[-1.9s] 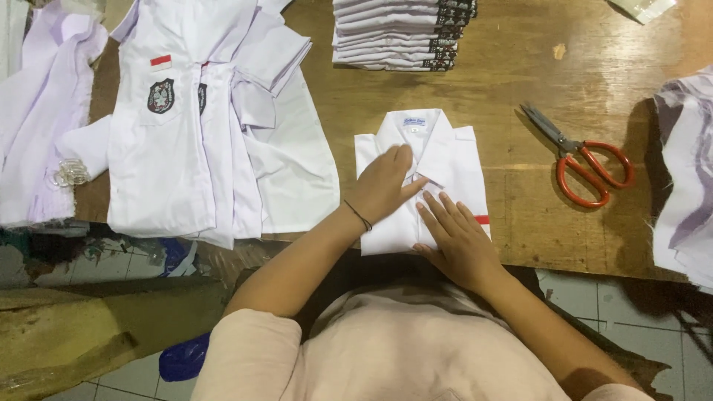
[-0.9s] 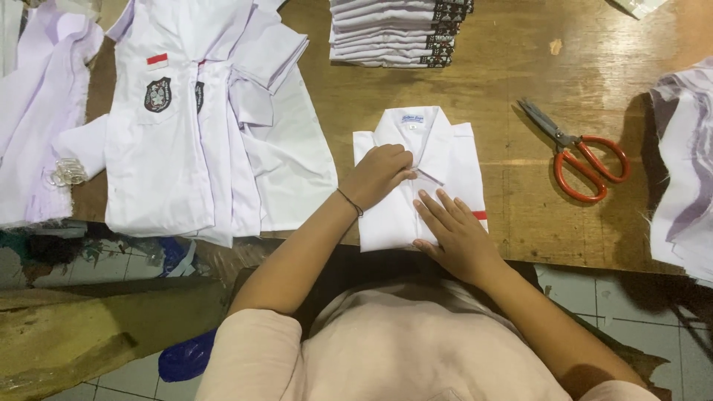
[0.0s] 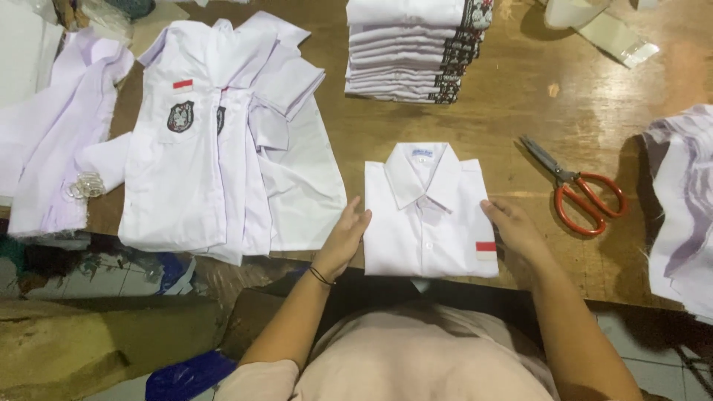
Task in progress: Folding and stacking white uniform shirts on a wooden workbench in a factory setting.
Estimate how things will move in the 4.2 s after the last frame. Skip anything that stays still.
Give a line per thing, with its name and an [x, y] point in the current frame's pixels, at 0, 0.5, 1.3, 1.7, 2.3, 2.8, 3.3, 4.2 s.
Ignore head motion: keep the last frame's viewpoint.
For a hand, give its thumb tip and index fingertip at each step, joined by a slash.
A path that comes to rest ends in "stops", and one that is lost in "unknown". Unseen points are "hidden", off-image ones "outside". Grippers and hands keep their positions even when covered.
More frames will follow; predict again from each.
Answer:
folded white uniform shirt: [428, 215] [427, 170] outside outside outside outside stops
left hand: [367, 207]/[357, 200] [356, 167]/[349, 144] outside outside outside outside [372, 7]/outside [221, 208]/[216, 196]
right hand: [479, 202]/[476, 201] [500, 167]/[492, 150] outside outside outside outside [428, 46]/[430, 21] [381, 221]/[378, 214]

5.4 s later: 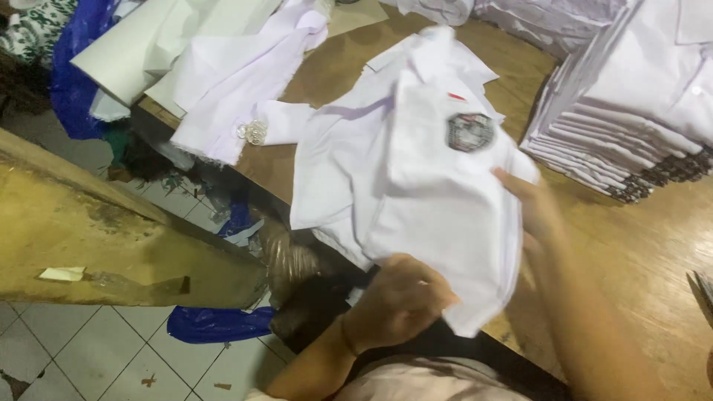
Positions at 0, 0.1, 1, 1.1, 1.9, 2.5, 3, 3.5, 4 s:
unbuttoned white shirt with badge: [446, 184] [481, 198] [536, 275] [538, 276] [639, 349] [682, 388] outside [653, 333] [608, 305]
left hand: [443, 304]/[454, 305] [430, 281]/[434, 277] [398, 206]/[403, 201] [412, 209]/[416, 208] [668, 296]/[707, 255] [666, 275]/[687, 239] outside outside [670, 200]/[676, 186]
right hand: [491, 173]/[489, 149] [534, 195]/[527, 177] [542, 377]/[572, 333] [550, 375]/[561, 347] outside outside outside outside outside

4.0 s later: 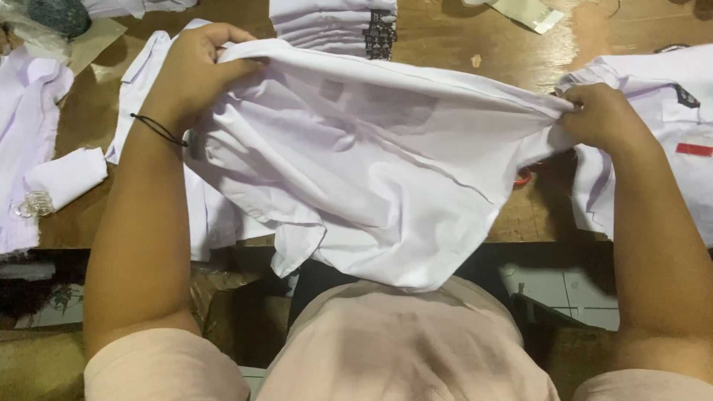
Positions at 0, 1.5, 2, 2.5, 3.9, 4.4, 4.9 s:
unbuttoned white shirt with badge: [373, 167] [405, 187] [398, 138] [415, 179] [427, 176] [431, 173] [380, 165]
left hand: [260, 69]/[260, 56] [284, 149]/[257, 121] [200, 118]/[196, 75] [281, 151]/[264, 143] [346, 219]/[356, 209] [271, 144]/[278, 133] [202, 137]/[207, 138]
right hand: [567, 134]/[571, 129] [612, 108]/[623, 107] unknown

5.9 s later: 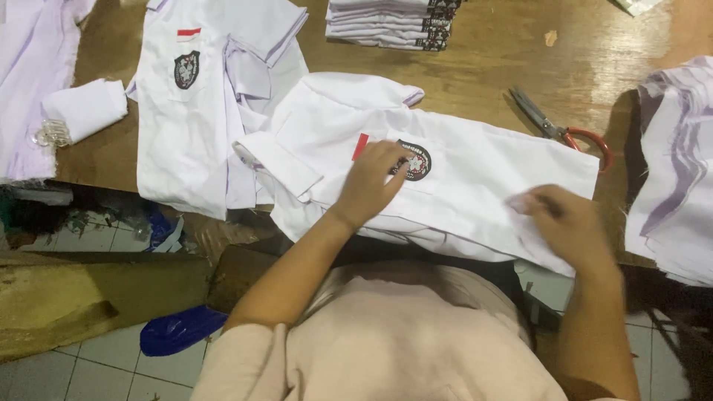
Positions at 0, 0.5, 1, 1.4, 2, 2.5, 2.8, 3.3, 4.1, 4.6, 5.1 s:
unbuttoned white shirt with badge: [429, 180] [428, 173] [428, 171] [428, 174] [422, 175] [418, 174] [420, 176] [425, 174] [420, 178] [422, 178] [436, 101]
left hand: [404, 166]/[410, 156] [424, 147]/[419, 147] [389, 122]/[393, 134] [377, 178]/[379, 169] [345, 188]/[350, 184] [267, 176]/[268, 165] [247, 168]/[222, 138] [251, 151]/[239, 151] [270, 143]/[252, 122] [301, 110]/[307, 80] outside
right hand: [525, 201]/[520, 202] [477, 203]/[475, 204] [480, 201]/[477, 202] [474, 208]/[471, 204] [467, 221]/[467, 207] [460, 238]/[461, 213] [466, 246]/[467, 222] [477, 257]/[479, 227] [579, 207]/[599, 197] [591, 171]/[594, 166] [688, 27]/[704, 33]

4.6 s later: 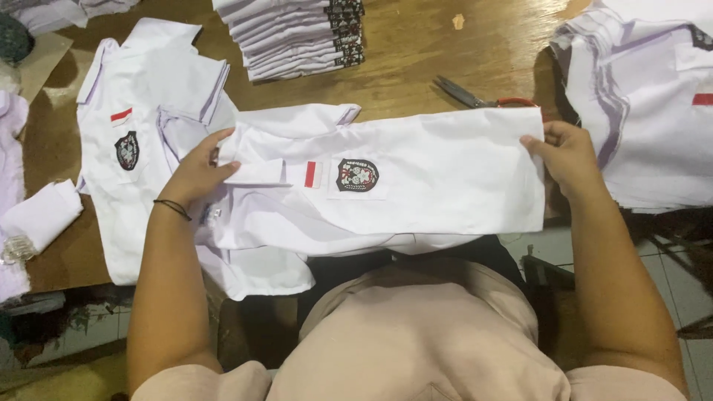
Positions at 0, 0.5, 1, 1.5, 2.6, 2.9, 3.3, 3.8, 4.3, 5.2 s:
unbuttoned white shirt with badge: [373, 189] [357, 118] [349, 151] [350, 155] [353, 155] [355, 150] [355, 150] [359, 148] stops
left hand: [235, 163]/[234, 133] [131, 53]/[130, 31] [211, 218]/[212, 183] [219, 222]/[235, 203] [212, 181]/[199, 206] [233, 190]/[230, 187] [228, 221]/[225, 232] [325, 188]/[321, 175] [303, 178]/[309, 183] [296, 187]/[305, 186]
right hand: [524, 138]/[527, 132] outside [484, 212]/[485, 225] [457, 254]/[452, 247] [585, 184]/[586, 182] [542, 157]/[551, 178] [542, 164]/[551, 180] [537, 174]/[545, 181] stops

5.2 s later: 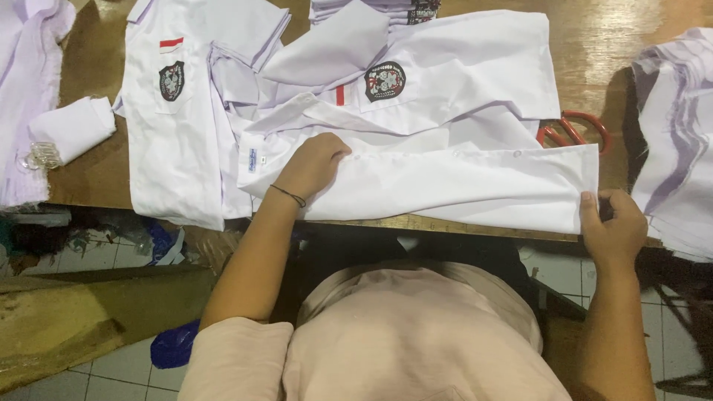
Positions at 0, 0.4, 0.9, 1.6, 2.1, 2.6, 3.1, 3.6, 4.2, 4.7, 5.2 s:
unbuttoned white shirt with badge: [409, 129] [409, 129] [408, 131] [407, 133] [407, 130] [411, 128] [402, 131] [402, 136] [391, 135] stops
left hand: [340, 154]/[348, 156] [348, 160]/[347, 164] [338, 150]/[338, 151] [333, 155]/[334, 163] [346, 161]/[345, 164] [321, 150]/[324, 161] [232, 192]/[231, 185] [280, 166]/[280, 168] [285, 163]/[284, 158] stops
right hand: [589, 196]/[594, 203] [588, 197]/[594, 202] [587, 197]/[592, 202] [587, 197]/[590, 203] [587, 197]/[593, 201] [592, 196]/[594, 205] [586, 196]/[591, 201] [590, 196]/[595, 200] [544, 161]/[550, 151] [351, 131]/[347, 124] [352, 98]/[357, 95]

